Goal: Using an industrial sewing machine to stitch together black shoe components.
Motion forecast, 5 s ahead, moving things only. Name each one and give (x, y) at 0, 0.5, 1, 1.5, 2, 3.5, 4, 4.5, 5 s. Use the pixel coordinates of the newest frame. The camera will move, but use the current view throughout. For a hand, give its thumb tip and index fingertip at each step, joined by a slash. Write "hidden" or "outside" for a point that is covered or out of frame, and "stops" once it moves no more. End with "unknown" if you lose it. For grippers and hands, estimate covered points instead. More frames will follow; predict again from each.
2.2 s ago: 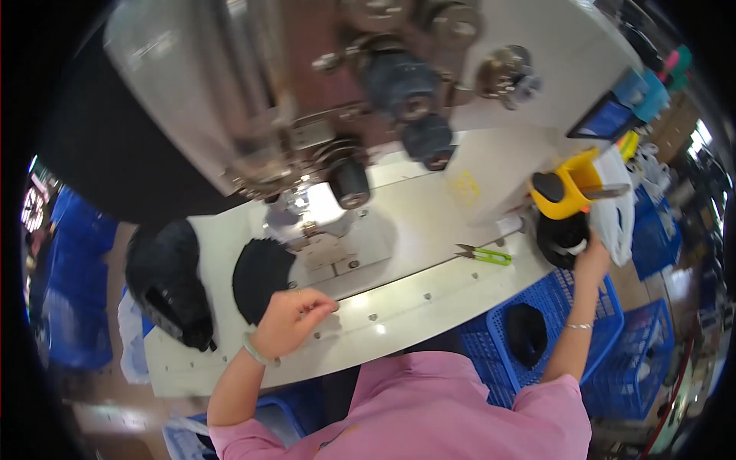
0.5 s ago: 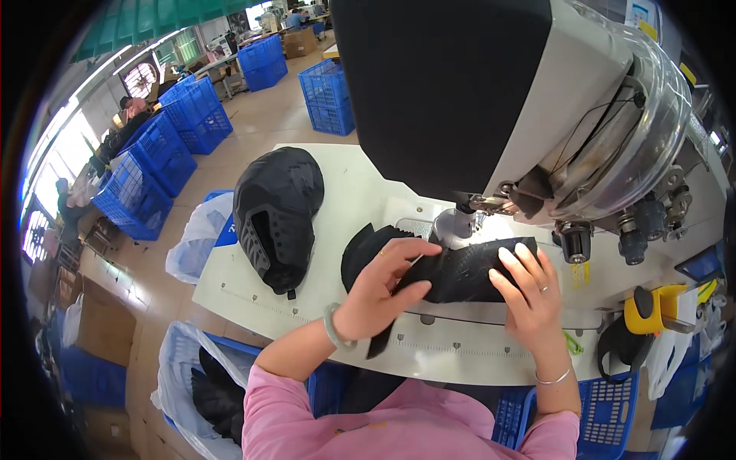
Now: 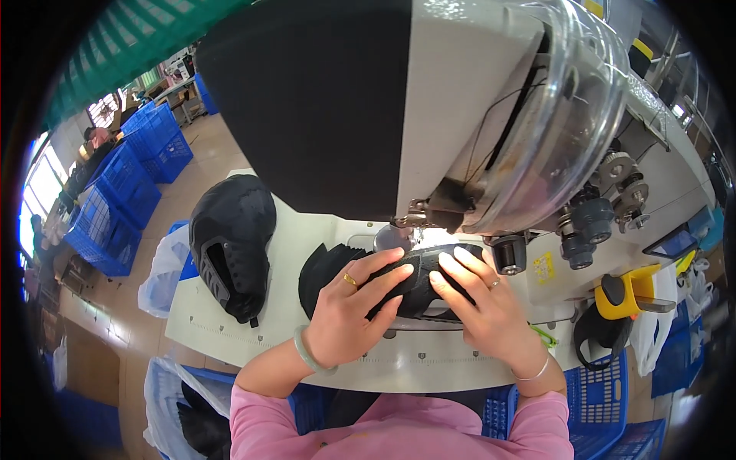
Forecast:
black shoe upper: (428, 284) (426, 288) (426, 288) (430, 288) (426, 286) (453, 275) (448, 274) (447, 268) (443, 259)
curved black toe strip: (379, 291) (385, 283) (384, 274) (386, 268) (384, 279) (379, 306) (384, 299) (411, 301) (424, 302)
left hand: (392, 301)/(406, 270) (394, 292)/(410, 270) (394, 283)/(410, 261) (394, 284)/(412, 263) (391, 283)/(405, 267) (396, 274)/(401, 256) (360, 278)/(395, 255) (370, 293)/(409, 268) (385, 287)/(411, 261)
right hand: (454, 304)/(438, 275) (458, 307)/(434, 277) (464, 304)/(437, 270) (460, 308)/(427, 280) (454, 304)/(428, 279) (425, 290)/(428, 267) (431, 283)/(432, 261) (442, 271)/(445, 250) (442, 281)/(427, 269)

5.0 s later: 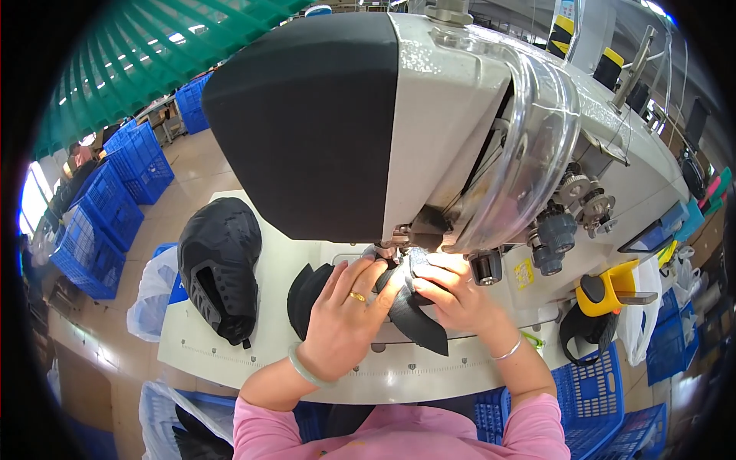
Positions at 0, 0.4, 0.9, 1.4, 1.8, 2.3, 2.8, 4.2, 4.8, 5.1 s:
curved black toe strip: (411, 314) (413, 295) (413, 312) (419, 304) (414, 294) (414, 299) (411, 299) (404, 279) (409, 297) (407, 295)
left hand: (371, 302)/(395, 276) (372, 288)/(386, 273) (377, 302)/(390, 285) (381, 298)/(391, 275) (377, 289)/(387, 272) (379, 299)/(394, 275) (377, 294)/(391, 277) (386, 274)/(386, 263) (377, 306)/(393, 281) (375, 301)/(393, 275)
right hand: (426, 293)/(411, 283) (432, 312)/(414, 294) (419, 319)/(415, 296) (420, 306)/(415, 290) (428, 293)/(409, 287) (422, 304)/(412, 281) (421, 303)/(410, 281) (396, 311)/(400, 285) (420, 313)/(407, 291) (418, 310)/(410, 292)

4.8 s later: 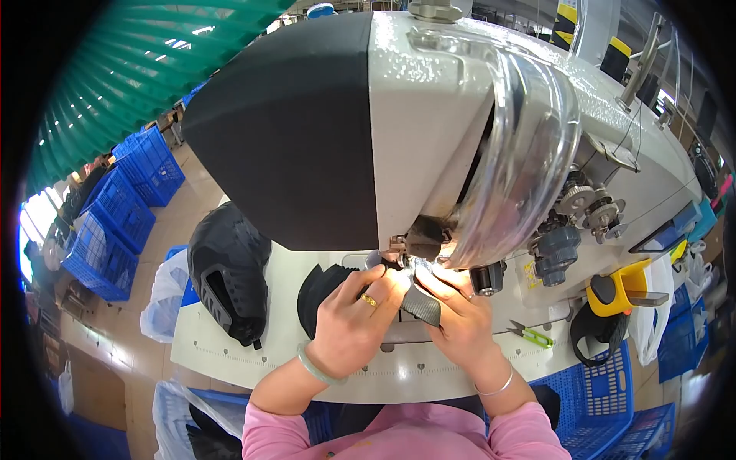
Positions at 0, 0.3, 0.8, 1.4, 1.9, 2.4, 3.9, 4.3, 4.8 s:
curved black toe strip: (416, 299) (415, 297) (405, 268) (412, 300) (418, 297) (415, 295) (408, 292) (409, 293) (406, 280)
left hand: (384, 308)/(400, 283) (382, 303)/(400, 278) (392, 272)/(391, 264) (383, 303)/(395, 281) (389, 302)/(399, 275) (387, 302)/(396, 278) stops
right hand: (429, 314)/(415, 292) (426, 311)/(418, 293) (405, 303)/(400, 281) (431, 317)/(405, 306) (436, 313)/(406, 302) (425, 311)/(407, 302) (433, 313)/(410, 310) (429, 315)/(418, 311) (419, 314)/(411, 308)

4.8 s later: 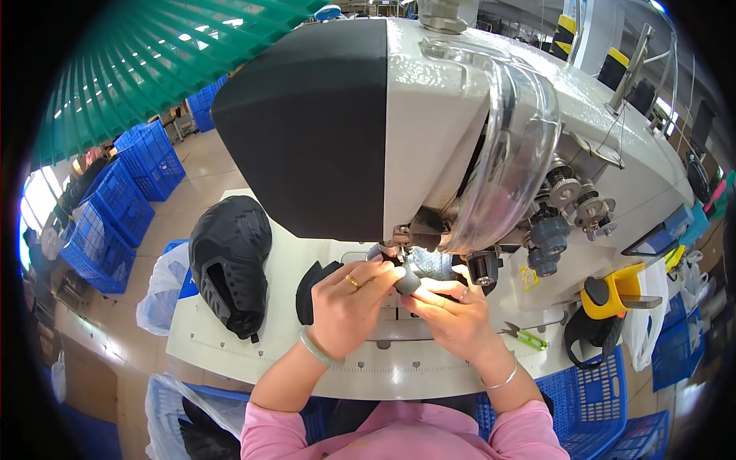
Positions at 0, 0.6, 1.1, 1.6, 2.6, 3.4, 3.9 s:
black shoe upper: (435, 267) (436, 267) (444, 278) (444, 277) (450, 282) (450, 283) (440, 279)
curved black toe strip: (405, 278) (405, 282) (404, 282) (402, 279) (401, 268) (400, 266) (395, 259)
left hand: (385, 294)/(395, 277) (382, 293)/(397, 273) (385, 290)/(397, 275) (381, 292)/(396, 272) (385, 282)/(392, 272) (383, 277)/(390, 267) (384, 275)/(391, 264)
right hand: (416, 312)/(409, 305) (411, 310)/(408, 303) (423, 291)/(432, 284) (421, 288)/(429, 280) (416, 292)/(425, 265) (413, 285)/(422, 257) (414, 277)/(435, 291)

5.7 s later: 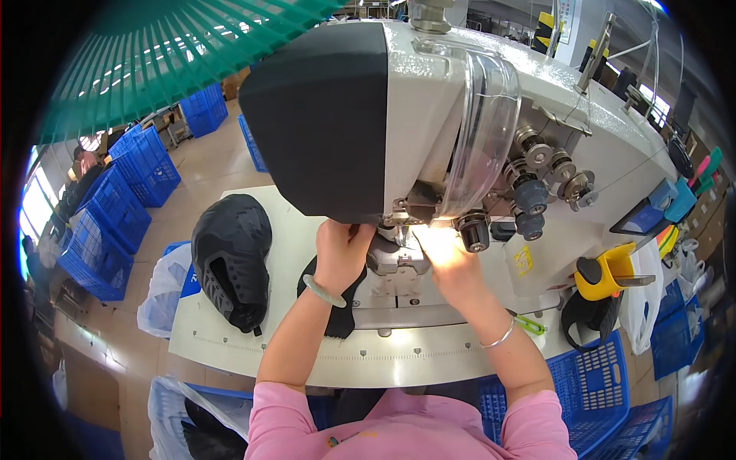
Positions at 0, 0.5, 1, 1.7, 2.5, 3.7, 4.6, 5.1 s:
black shoe upper: (381, 233) (341, 232) (286, 231) (393, 348) (387, 348) (247, 259) (231, 263) (231, 263)
black shoe upper: (589, 317) (589, 317) (589, 317) (589, 317) (589, 317) (586, 322) (427, 358) (420, 278)
curved black toe strip: hidden hidden (335, 290) (335, 290) (335, 290) (335, 290) (332, 295) (360, 305)
left hand: (368, 220)/(367, 222) (376, 212)/(381, 196) (268, 217)/(255, 206) (390, 297)/(396, 314) (370, 315)/(379, 301) (256, 252)/(255, 241) (351, 285)/(348, 252) (372, 304)/(389, 266)
right hand: (432, 258)/(417, 230) (445, 246)/(441, 230) (408, 281)/(396, 262) (413, 302)/(395, 309) (404, 297)/(392, 299) (601, 339)/(613, 319) (447, 341)/(426, 332) (437, 290)/(423, 269)

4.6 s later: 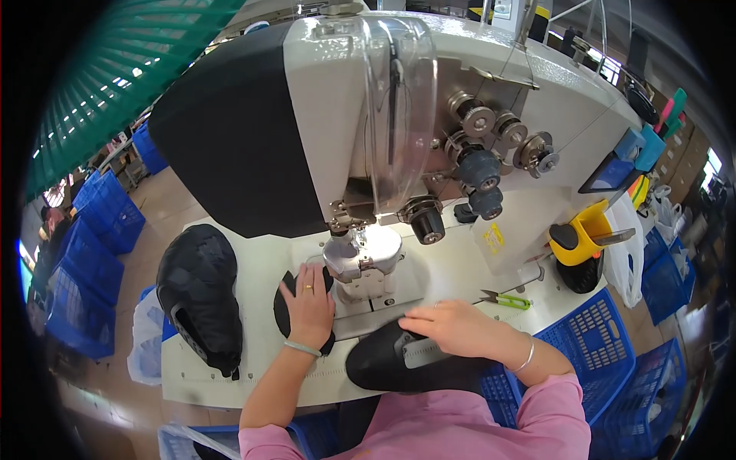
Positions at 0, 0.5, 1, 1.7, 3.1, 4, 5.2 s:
black shoe upper: (414, 359) (382, 281) (378, 281) (379, 272) (382, 254) (400, 264) (398, 261)
curved black toe strip: (308, 310) (332, 318) (340, 295) (342, 283) (341, 275) (343, 303) (365, 308)
left hand: (326, 296)/(317, 263) (346, 314)/(355, 272) (351, 302)/(363, 275) (358, 297)/(366, 270) (351, 289)/(360, 259) (351, 287)/(355, 267) (331, 303)/(356, 278)
right hand: (433, 336)/(410, 330) (410, 287)/(392, 268) (429, 284)/(395, 270) (434, 288)/(409, 271) (414, 294)/(393, 271) (389, 293)/(381, 267) (399, 267)/(396, 259)

